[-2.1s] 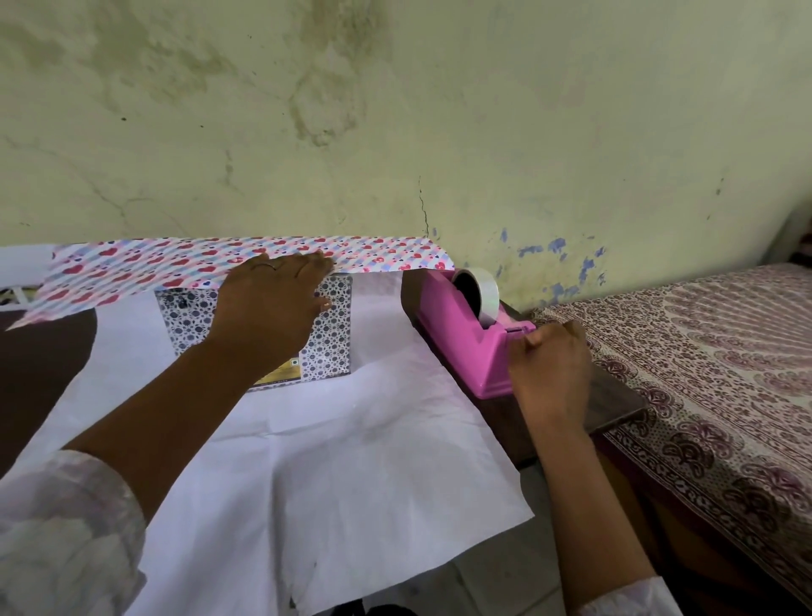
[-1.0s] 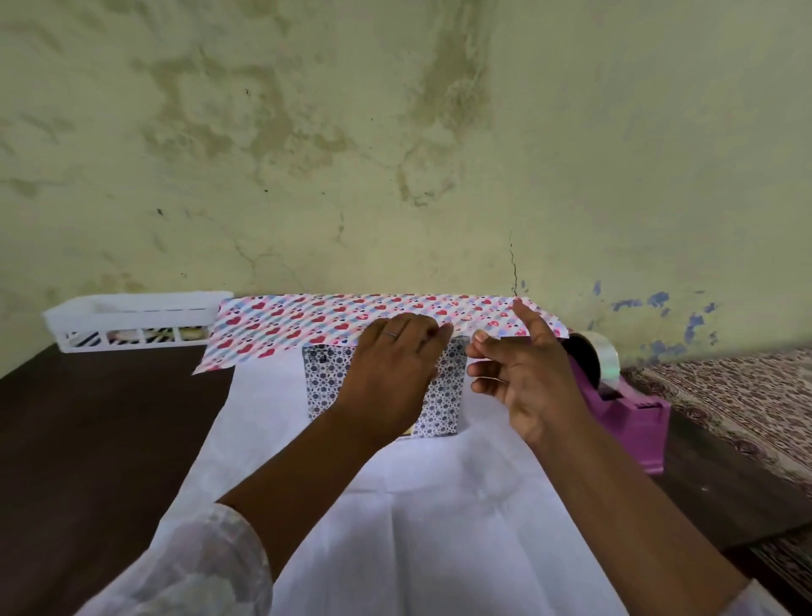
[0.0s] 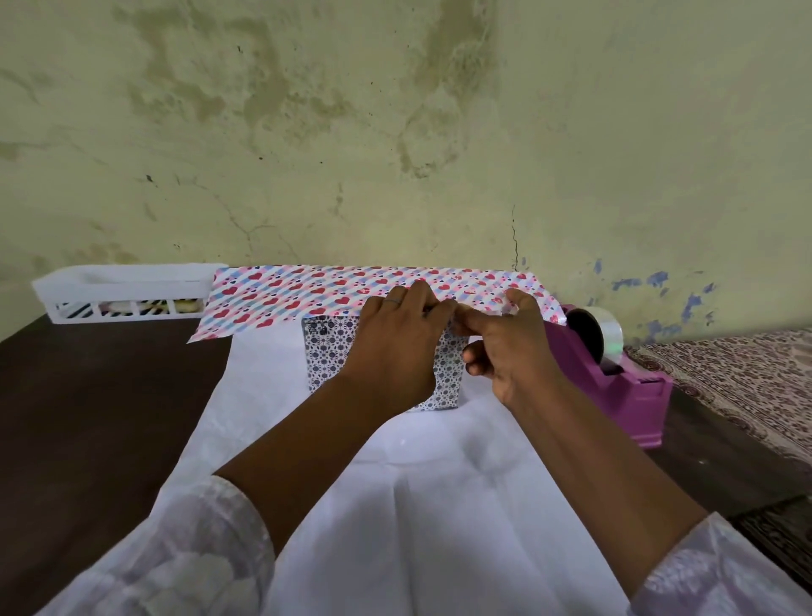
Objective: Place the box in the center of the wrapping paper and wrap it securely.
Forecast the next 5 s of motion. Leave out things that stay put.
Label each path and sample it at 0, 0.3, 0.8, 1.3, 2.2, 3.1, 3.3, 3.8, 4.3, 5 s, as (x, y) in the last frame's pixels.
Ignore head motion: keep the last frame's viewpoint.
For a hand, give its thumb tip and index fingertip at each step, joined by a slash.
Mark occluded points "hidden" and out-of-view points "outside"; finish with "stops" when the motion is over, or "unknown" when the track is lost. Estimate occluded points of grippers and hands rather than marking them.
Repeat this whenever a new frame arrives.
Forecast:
piece of clear tape: hidden hidden hidden hidden (655, 368) (660, 385) (659, 453) (568, 366) (403, 310) (352, 314)
left hand: (402, 370)/(434, 315) (412, 351)/(445, 303) (395, 350)/(414, 303) (383, 370)/(391, 308) (388, 363)/(393, 304) (386, 373)/(394, 308) (386, 379)/(394, 312) (385, 369)/(383, 293) (321, 372)/(348, 328) (314, 349)/(330, 320)
right hand: (455, 310)/(501, 287) (450, 326)/(497, 275) (497, 342)/(487, 298) (652, 373)/(642, 385) (655, 370)/(681, 380) (670, 393)/(666, 417) (669, 431)/(669, 442) (566, 361)/(584, 311) (397, 307)/(438, 266) (356, 309)/(391, 279)

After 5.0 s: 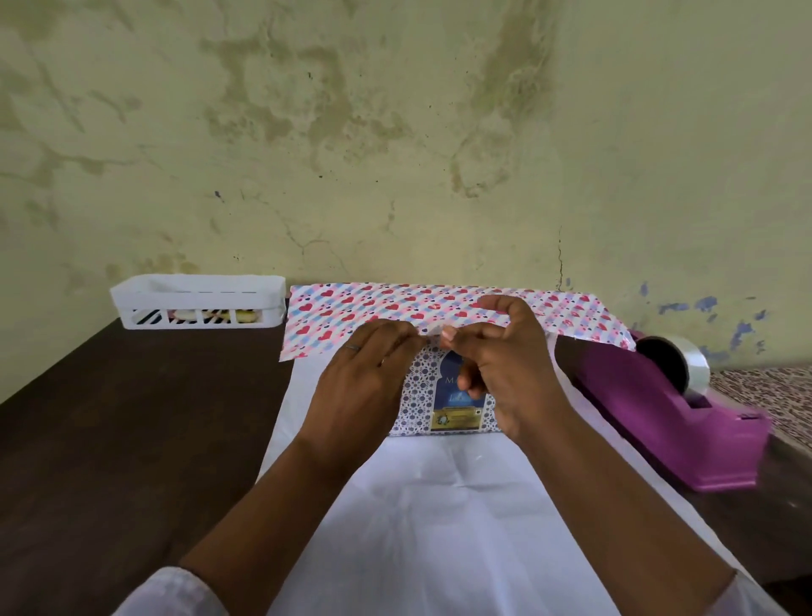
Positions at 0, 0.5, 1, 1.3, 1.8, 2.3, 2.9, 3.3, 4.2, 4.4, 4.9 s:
piece of clear tape: (435, 333) (410, 331) (406, 331) (400, 330) (405, 330) hidden hidden hidden hidden hidden hidden
left hand: (392, 366)/(409, 338) (376, 335)/(390, 322) (380, 334)/(391, 323) (377, 347)/(394, 313) (392, 326)/(401, 323) (411, 330)/(395, 332) (400, 363)/(405, 312) (442, 392)/(481, 318) (438, 396)/(481, 323) stops
right hand: (441, 329)/(473, 300) (423, 325)/(455, 296) (416, 322)/(457, 302) (414, 324)/(456, 303) (416, 312)/(454, 295) (418, 357)/(446, 313) (533, 351)/(541, 325) (476, 501)/(446, 435) (773, 428)/(762, 451) (759, 412)/(747, 410) (724, 394)/(719, 395)

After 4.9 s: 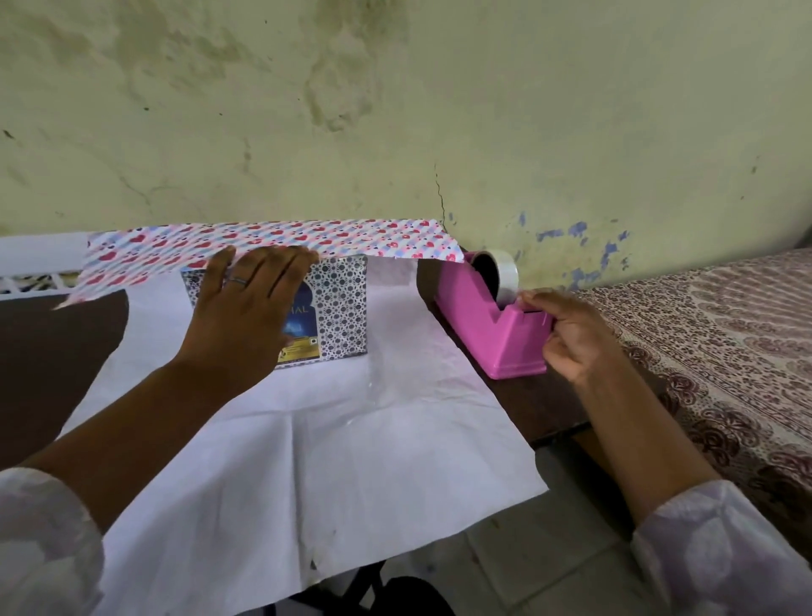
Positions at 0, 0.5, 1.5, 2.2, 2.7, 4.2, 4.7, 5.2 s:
heart-print wrapping paper: (289, 381) (290, 379) (291, 378) (282, 369) (282, 372) (280, 377) (285, 341) (286, 379)
piece of clear tape: hidden (542, 299) (536, 312) (284, 262) (278, 260) hidden hidden hidden
left hand: (277, 333)/(303, 255) (277, 331)/(301, 255) (280, 338)/(303, 257) (244, 330)/(250, 260) (245, 335)/(262, 257) (271, 349)/(269, 262) (255, 427)/(274, 353) (262, 586)/(256, 504)
right hand: (513, 295)/(514, 297) (552, 304)/(566, 304) (542, 319)/(531, 311) (284, 261)/(324, 193) (287, 262)/(326, 206) (308, 381)/(314, 347) (361, 356)/(363, 333) (357, 590)/(338, 475)

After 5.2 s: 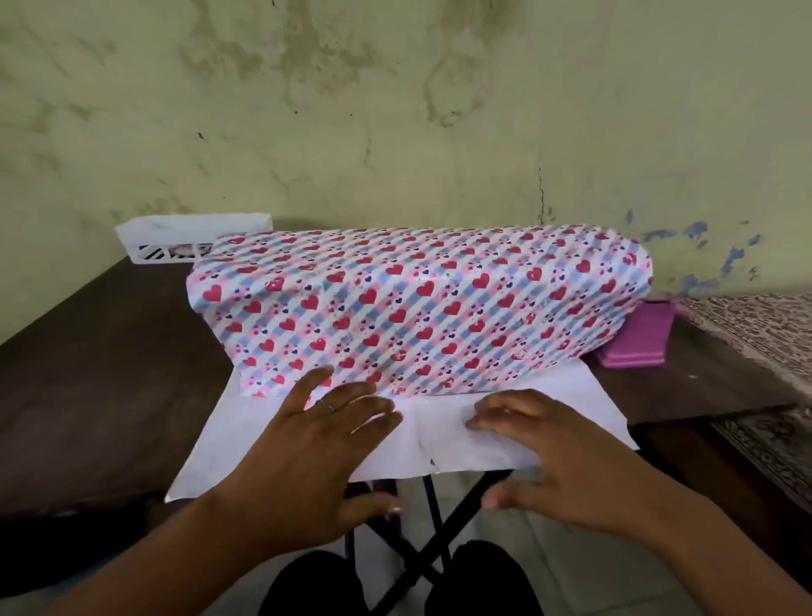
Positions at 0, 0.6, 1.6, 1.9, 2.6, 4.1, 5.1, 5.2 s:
heart-print wrapping paper: (419, 330) (422, 308) (412, 293) (433, 308) (452, 313) (362, 290) (344, 289) (341, 290)
left hand: (398, 483)/(386, 428) (363, 364)/(342, 381) (376, 247)/(364, 220) (358, 229)/(369, 201) (414, 245)/(426, 222) (422, 241)/(426, 226) (431, 259)/(418, 215) (434, 264)/(420, 216)
right hand: (475, 500)/(454, 416) (503, 356)/(507, 366) (473, 251)/(485, 238) (467, 253)/(467, 246) (445, 250)/(476, 242) (360, 366)/(334, 342) (534, 229)/(567, 191) (602, 262)/(675, 248)

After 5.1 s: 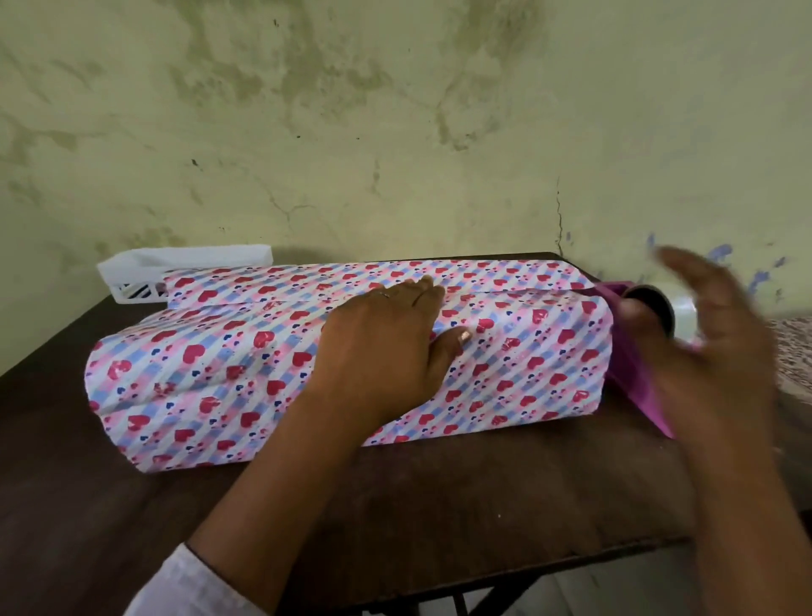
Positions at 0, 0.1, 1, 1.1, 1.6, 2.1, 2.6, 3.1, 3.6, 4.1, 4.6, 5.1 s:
heart-print wrapping paper: (362, 358) (358, 360) (347, 331) (347, 331) (353, 332) (353, 331) (352, 331) (348, 330) (357, 327) stops
piece of clear tape: hidden hidden hidden hidden (632, 328) (631, 360) (632, 363) (629, 382) (491, 273) (447, 260) (440, 269) (445, 270)
left hand: (471, 324)/(449, 265) (475, 330)/(451, 265) (468, 311)/(435, 255) (468, 312)/(436, 255) (466, 313)/(434, 254) (470, 313)/(432, 257) (465, 312)/(434, 255) (466, 315)/(436, 255) (464, 309)/(439, 247) stops
right hand: (606, 292)/(645, 243) (686, 327)/(770, 307) (627, 316)/(614, 337) (613, 328)/(611, 330) (637, 319)/(641, 327) (628, 355)/(634, 355) (632, 358)/(633, 371) (633, 385)/(632, 373) (490, 271)/(482, 234) (449, 261)/(436, 228) (437, 272)/(440, 246) (446, 268)/(478, 255)

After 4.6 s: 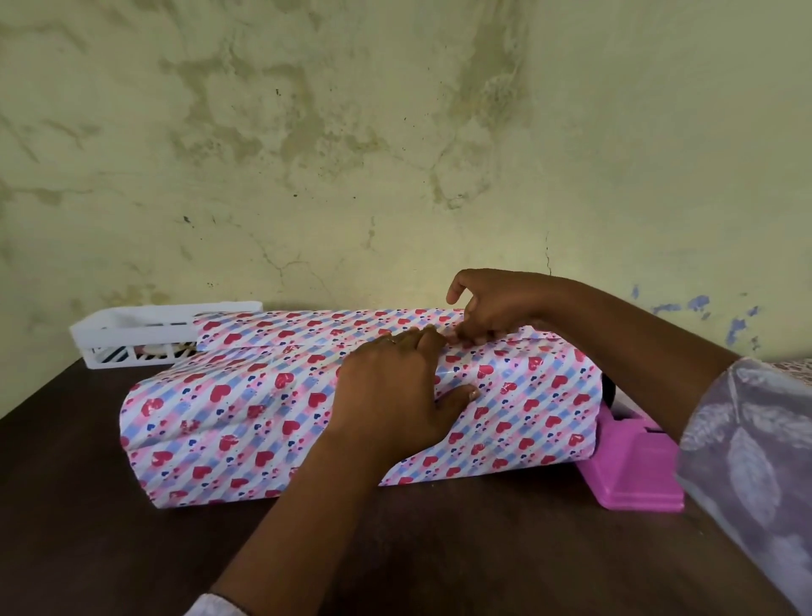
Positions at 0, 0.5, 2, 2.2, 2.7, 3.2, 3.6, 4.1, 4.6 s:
piece of clear tape: hidden hidden (686, 433) (689, 454) (695, 455) (586, 433) (495, 348) (375, 317) (324, 333)
left hand: (482, 378)/(449, 316) (483, 378)/(451, 317) (488, 386)/(444, 326) (488, 385)/(443, 327) (489, 387)/(444, 326) (488, 388)/(452, 329) (419, 374)/(383, 323) (344, 389)/(335, 334) (334, 384)/(300, 295)
right hand: (447, 339)/(446, 309) (458, 335)/(486, 319) (685, 439)/(699, 454) (669, 456)/(693, 464) (685, 457)/(694, 477) (578, 432)/(578, 424) (497, 352)/(494, 338) (374, 309)/(366, 297) (336, 336)/(315, 319)

